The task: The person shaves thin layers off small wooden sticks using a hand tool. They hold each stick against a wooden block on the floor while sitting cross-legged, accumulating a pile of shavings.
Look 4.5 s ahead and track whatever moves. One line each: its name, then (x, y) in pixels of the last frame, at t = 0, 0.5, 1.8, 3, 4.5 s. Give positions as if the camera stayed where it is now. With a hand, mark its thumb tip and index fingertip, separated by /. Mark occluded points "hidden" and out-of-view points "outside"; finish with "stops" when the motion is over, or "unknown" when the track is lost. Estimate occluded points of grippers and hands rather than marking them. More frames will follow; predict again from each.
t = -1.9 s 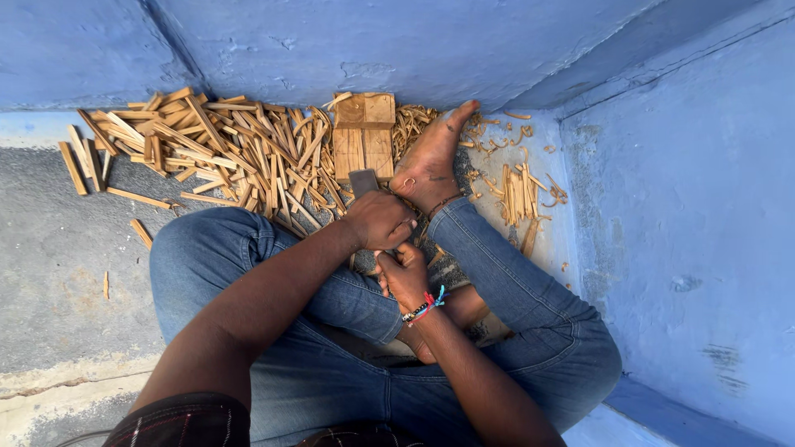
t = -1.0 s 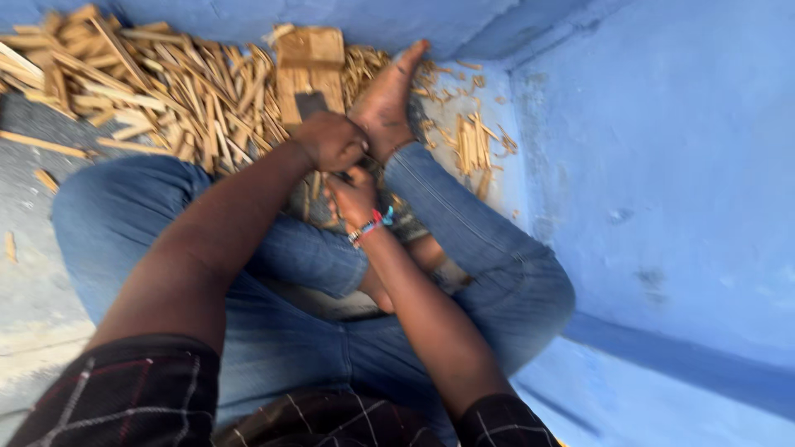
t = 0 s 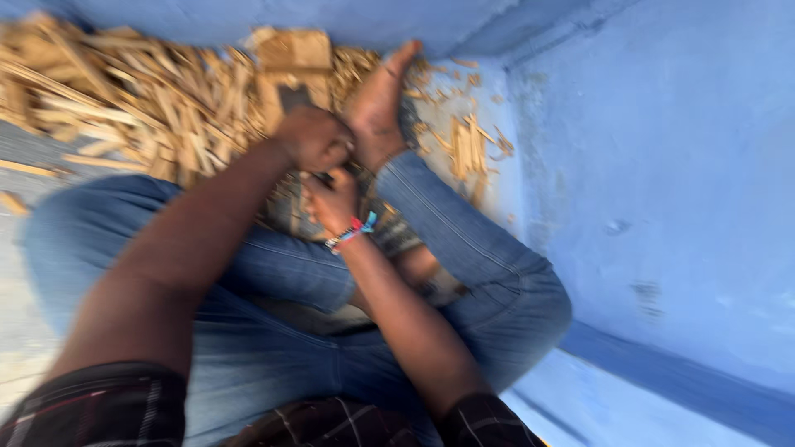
wide flat metal chisel: (308, 132) (299, 112) (334, 153) (316, 186) (311, 146)
left hand: (346, 149)/(343, 149) (343, 143)/(340, 139) (289, 128)/(288, 115) (359, 197)/(350, 196) (350, 156)/(343, 157)
right hand: (306, 174)/(310, 175) (297, 170)/(299, 168) (327, 183)/(338, 155) (320, 225)/(320, 226) (310, 184)/(310, 188)

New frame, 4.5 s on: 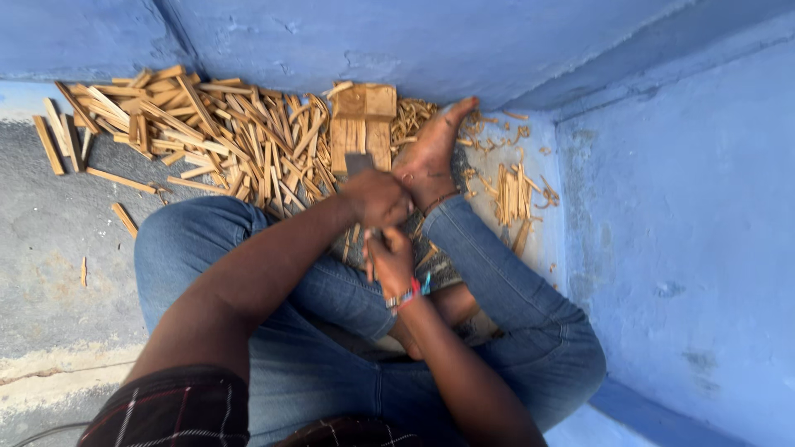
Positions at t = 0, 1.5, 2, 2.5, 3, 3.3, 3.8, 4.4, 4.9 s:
wide flat metal chisel: (369, 196) (372, 224) (374, 203) (371, 180) (449, 184) (395, 207) (376, 220) (369, 212) (367, 188)
thin pale wooden stick: (360, 137) (360, 137) (360, 137) (358, 143) (357, 150) (356, 154) hidden hidden hidden
left hand: (404, 208)/(397, 208) (406, 241)/(400, 239) (410, 212)/(403, 213) (401, 173)/(406, 170) (353, 162)/(360, 152) (353, 181)/(355, 171) (346, 180)/(358, 156) (352, 172)/(360, 164) (345, 170)/(357, 144)
right hand: (365, 231)/(364, 234) (372, 260)/(373, 262) (373, 232)/(372, 236) (367, 211)/(366, 204) (439, 222)/(458, 190) (394, 240)/(401, 211) (378, 252)/(382, 223) (372, 239)/(374, 215) (367, 212)/(370, 190)

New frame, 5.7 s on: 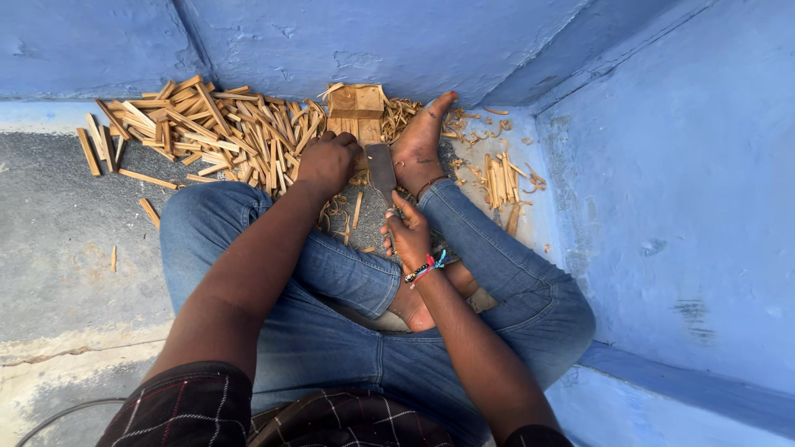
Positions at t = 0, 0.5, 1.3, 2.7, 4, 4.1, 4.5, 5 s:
wide flat metal chisel: (385, 189) (382, 195) (378, 200) (362, 161) (366, 173) (365, 166) (390, 182) (378, 186)
thin pale wooden stick: (355, 134) (353, 137) (358, 135) hidden hidden hidden (364, 149) (363, 144)
left hand: (350, 166)/(354, 155) (342, 162)/(346, 154) (351, 162)/(358, 143) (343, 141)/(344, 132) (348, 146)/(359, 126) (347, 149)/(356, 125) (348, 156)/(362, 130) (354, 151)/(363, 139)
right hand: (385, 216)/(390, 193) (384, 221)/(389, 198) (377, 227)/(386, 204) (359, 182)/(367, 163) (363, 192)/(371, 175) (363, 186)/(371, 168) (390, 206)/(396, 187) (380, 209)/(383, 191)

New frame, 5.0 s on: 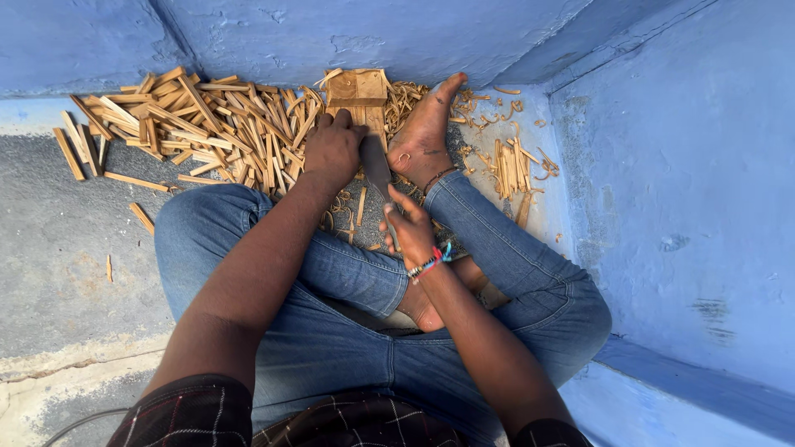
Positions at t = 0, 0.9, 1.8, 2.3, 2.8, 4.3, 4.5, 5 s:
wide flat metal chisel: (381, 183) (400, 175) (377, 184) (377, 185) (376, 165) (459, 178) (458, 176) (418, 186)
thin pale wooden stick: (364, 136) (363, 127) (362, 126) hidden hidden hidden hidden (386, 125)
left hand: (355, 146)/(364, 131) (355, 152)/(365, 140) (352, 151)/(363, 136) (358, 145)/(364, 135) (354, 140)/(369, 123) (422, 116)/(418, 110) (422, 122)/(415, 113) (374, 141)/(377, 139)
right hand: (384, 209)/(387, 187) (398, 202)/(405, 179) (382, 212)/(382, 188) (380, 208)/(382, 187) (376, 187)/(377, 165) (454, 197)/(454, 186) (451, 197)/(452, 185) (415, 216)/(418, 197)

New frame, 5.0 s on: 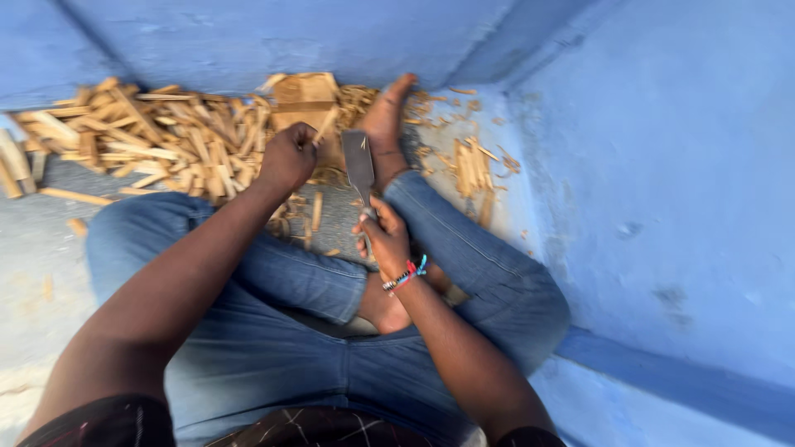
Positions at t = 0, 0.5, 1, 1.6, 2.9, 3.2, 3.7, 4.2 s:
wide flat metal chisel: (363, 186) (332, 208) (319, 211) stops
thin pale wooden stick: (323, 127) (331, 178) (341, 205) (339, 206) (393, 208) (468, 159) (464, 152) (459, 153)
left hand: (311, 145)/(315, 142) (308, 171)/(314, 170) (319, 189)/(329, 183) (323, 194)/(327, 171) (291, 167)/(294, 164) (139, 112)/(153, 111) (178, 127)/(175, 116) (192, 132)/(186, 125)
right hand: (362, 217)/(364, 197) (339, 235)/(340, 204) (350, 227)/(350, 198) (348, 223)/(343, 210) (392, 205)/(387, 198) (471, 168)/(472, 168) (464, 171)/(472, 161) (366, 204)/(366, 188)

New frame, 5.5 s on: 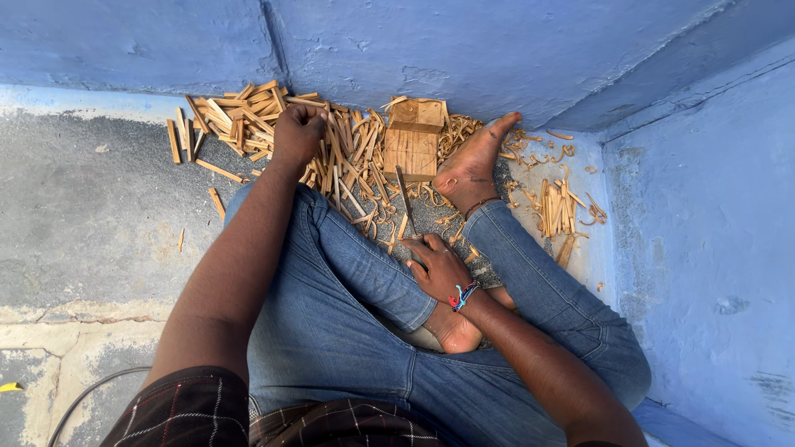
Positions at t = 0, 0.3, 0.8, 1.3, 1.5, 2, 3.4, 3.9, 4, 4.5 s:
wide flat metal chisel: (409, 215) (408, 213) (407, 213) (408, 214) (408, 211) (405, 214) (453, 192) (464, 191) stops
left hand: (324, 113)/(325, 118) (262, 98)/(255, 84) (259, 109)/(255, 84) (262, 111)/(260, 92) (262, 109)/(264, 100) (286, 95)/(281, 87) (397, 152)/(388, 147) (399, 186)/(412, 159) (396, 186)/(410, 162) (396, 177)/(408, 162)
right hand: (410, 264)/(401, 237) (410, 264)/(402, 238) (407, 263)/(398, 238) (408, 264)/(399, 238) (409, 262)/(400, 237) (405, 263)/(397, 239) (451, 228)/(462, 200) (461, 226)/(472, 199) (460, 226)/(474, 199) (464, 212)/(460, 210)

